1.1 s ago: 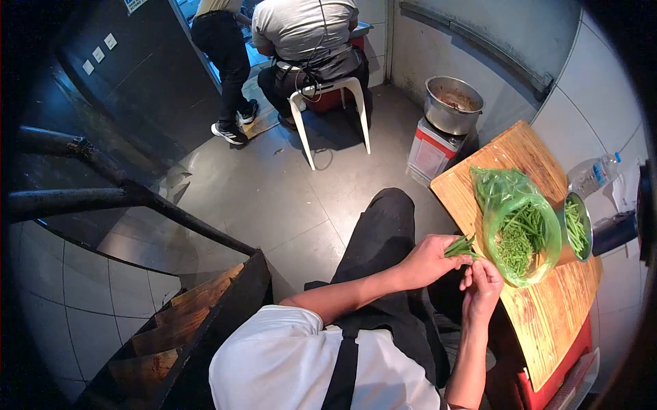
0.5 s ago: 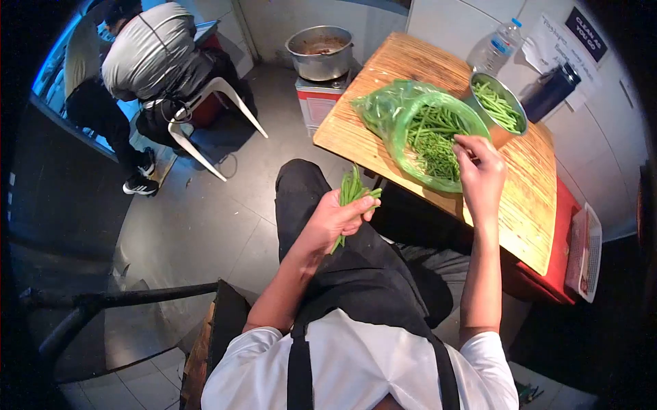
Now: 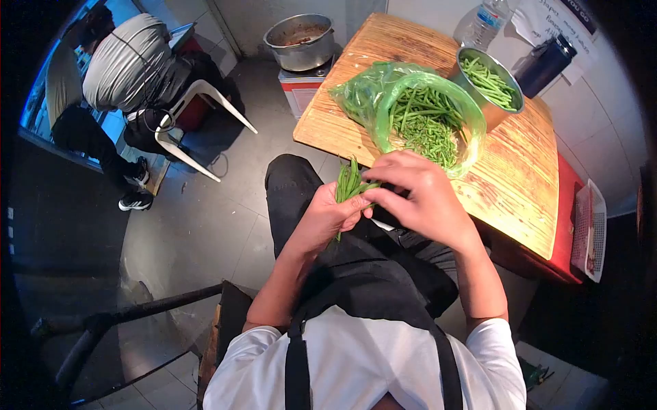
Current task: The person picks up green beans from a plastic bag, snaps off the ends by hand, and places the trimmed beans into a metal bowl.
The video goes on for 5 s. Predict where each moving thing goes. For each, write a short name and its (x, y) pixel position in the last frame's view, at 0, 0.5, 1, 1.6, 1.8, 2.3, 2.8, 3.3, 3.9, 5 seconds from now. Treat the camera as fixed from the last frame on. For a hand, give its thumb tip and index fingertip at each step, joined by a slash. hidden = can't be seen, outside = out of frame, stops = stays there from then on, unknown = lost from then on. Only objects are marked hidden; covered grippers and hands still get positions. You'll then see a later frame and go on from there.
bunch of green beans: (350, 186) (358, 182) (359, 184) (366, 192) (368, 194) (357, 183) (366, 183) (370, 193) (368, 189) (381, 193)
left hand: (367, 196)/(370, 195) (376, 191)/(376, 189) (378, 194)/(379, 190) (373, 201)/(364, 196) (379, 204)/(378, 198) (372, 185)/(371, 181) (383, 189)/(383, 186) (381, 200)/(383, 198) (380, 194)/(386, 200) (391, 198)/(391, 197)
right hand: (376, 190)/(374, 178) (382, 181)/(387, 177) (384, 186)/(384, 179) (393, 204)/(394, 201) (391, 200)/(389, 198) (444, 141)/(440, 133) (386, 172)/(391, 162) (390, 185)/(388, 187) (403, 157)/(400, 141) (397, 182)/(398, 180)

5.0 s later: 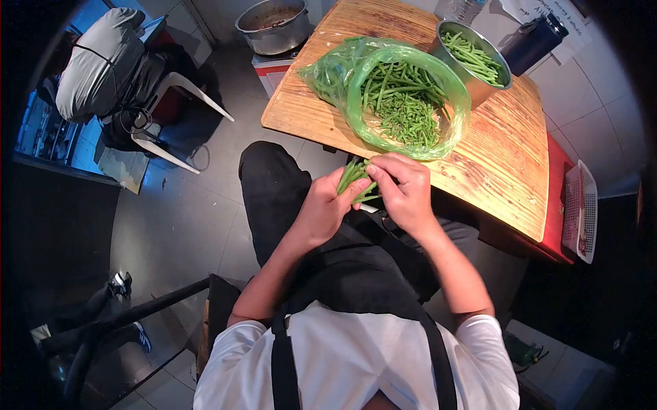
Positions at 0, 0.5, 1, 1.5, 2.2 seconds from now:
bunch of green beans: (355, 178) (335, 176) (342, 169) (340, 172) (345, 178)
left hand: (367, 183)/(367, 182) (348, 170)/(358, 177) (356, 174)/(361, 173) (352, 180)/(357, 176) (359, 184)/(361, 186)
right hand: (373, 167)/(373, 164) (420, 104)/(420, 96) (353, 168)/(358, 152) (358, 173)/(359, 161) (360, 173)/(357, 166)

